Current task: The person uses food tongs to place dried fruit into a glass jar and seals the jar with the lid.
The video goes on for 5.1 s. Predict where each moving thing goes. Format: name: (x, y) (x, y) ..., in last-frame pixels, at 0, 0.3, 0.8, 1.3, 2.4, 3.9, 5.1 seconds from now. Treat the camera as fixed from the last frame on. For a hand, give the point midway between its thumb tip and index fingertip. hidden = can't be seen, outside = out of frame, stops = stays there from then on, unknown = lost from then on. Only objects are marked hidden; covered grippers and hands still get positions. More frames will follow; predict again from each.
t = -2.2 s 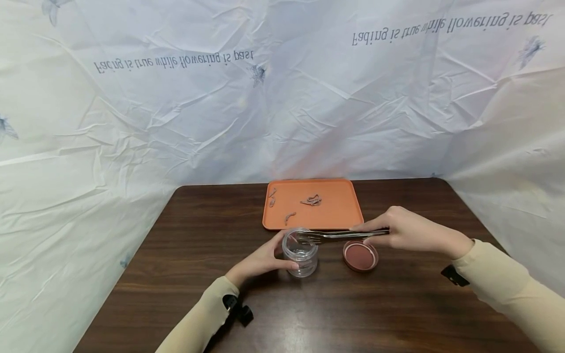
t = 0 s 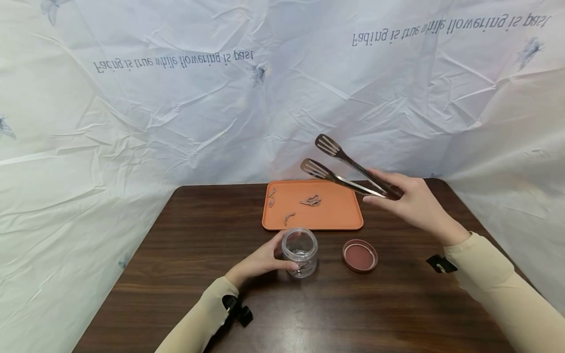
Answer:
metal food tongs: (351, 174) (351, 169) (343, 164) (337, 172) (332, 195) (332, 202) (332, 202)
right hand: (370, 185) (368, 180) (358, 174) (350, 180) (343, 200) (343, 209) (343, 209)

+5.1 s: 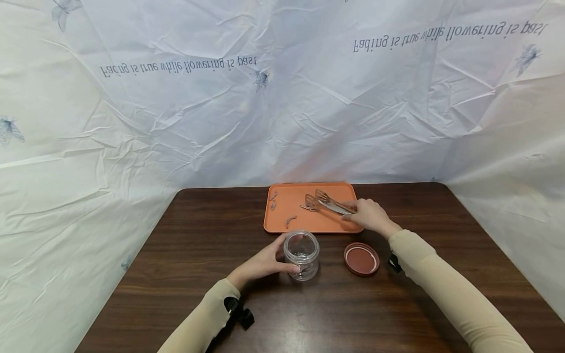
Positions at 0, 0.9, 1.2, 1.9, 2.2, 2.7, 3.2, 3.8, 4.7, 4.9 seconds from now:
metal food tongs: (333, 205) (331, 205) (331, 205) (331, 205) (332, 204) (333, 202) (338, 189) (344, 182) (345, 202) (347, 218)
small bunch of dried fruit strips: (313, 204) (313, 204) (313, 204) (313, 204) (314, 202) (312, 200) (317, 182) (318, 176) (305, 197) (303, 215)
right hand: (344, 211) (341, 212) (341, 212) (341, 212) (343, 211) (343, 209) (350, 196) (358, 190) (363, 212) (363, 227)

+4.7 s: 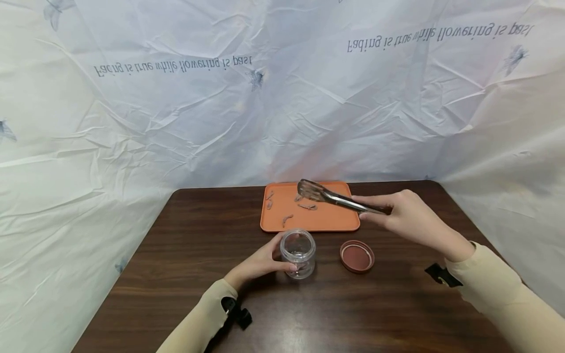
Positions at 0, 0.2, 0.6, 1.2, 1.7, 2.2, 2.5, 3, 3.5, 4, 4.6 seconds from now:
metal food tongs: (341, 200) (343, 216) (338, 234) (334, 239) (334, 239) (333, 239) (332, 239) (333, 216) (346, 179) (349, 156) (347, 165)
small bunch of dried fruit strips: (301, 195) (299, 213) (296, 237) (297, 244) (297, 247) (299, 251) (299, 259) hidden hidden hidden hidden
right hand: (358, 209) (358, 224) (356, 242) (350, 248) (349, 247) (348, 248) (348, 248) (350, 224) (363, 190) (367, 162) (360, 174)

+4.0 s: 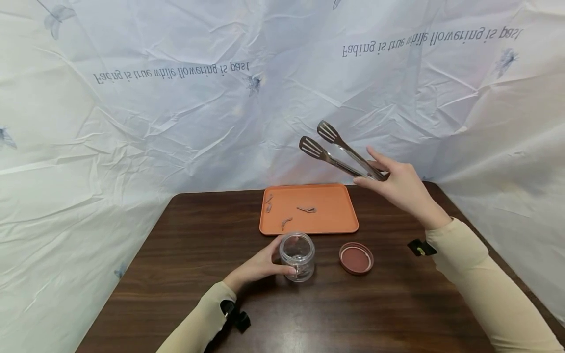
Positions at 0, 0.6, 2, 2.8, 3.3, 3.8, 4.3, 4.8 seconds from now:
metal food tongs: (345, 158) (344, 167) (331, 210) (331, 215) (331, 217) (332, 217) (334, 207) (345, 177)
long dried fruit strip: (306, 210) (306, 210) (306, 210) (306, 210) (305, 211) (305, 211) (307, 200) (316, 163)
right hand: (363, 164) (357, 176) (344, 216) (345, 221) (346, 224) (347, 224) (349, 215) (361, 186)

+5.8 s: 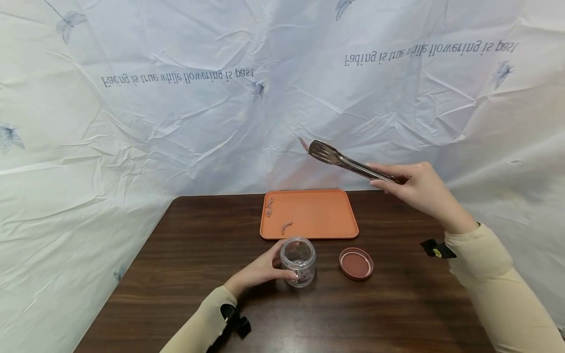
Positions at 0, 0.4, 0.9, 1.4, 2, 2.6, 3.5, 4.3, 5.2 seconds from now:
metal food tongs: (351, 165) (354, 175) (358, 200) (349, 226) (339, 241) (336, 247) (335, 246) (339, 217) (338, 185)
long dried fruit strip: (306, 147) (296, 155) (288, 184) (287, 216) (288, 238) (292, 248) (299, 259) hidden hidden
right hand: (374, 177) (384, 189) (381, 211) (371, 235) (358, 249) (354, 253) (354, 252) (360, 224) (355, 195)

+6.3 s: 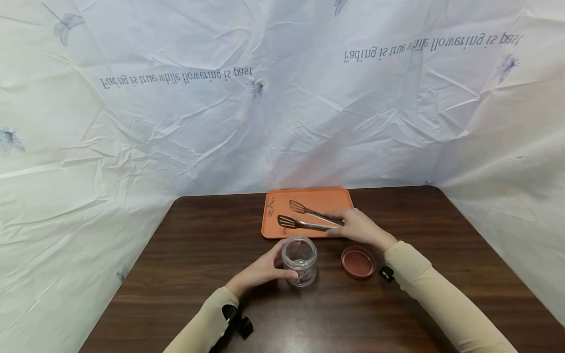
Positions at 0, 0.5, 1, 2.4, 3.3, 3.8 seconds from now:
metal food tongs: (313, 219) (311, 225) (311, 227) (312, 224) (316, 221) (324, 197)
curved dried fruit strip: (286, 227) (286, 227) (286, 227) (288, 225) (290, 219) (297, 190)
right hand: (326, 224) (325, 228) (324, 232) (325, 231) (329, 226) (339, 206)

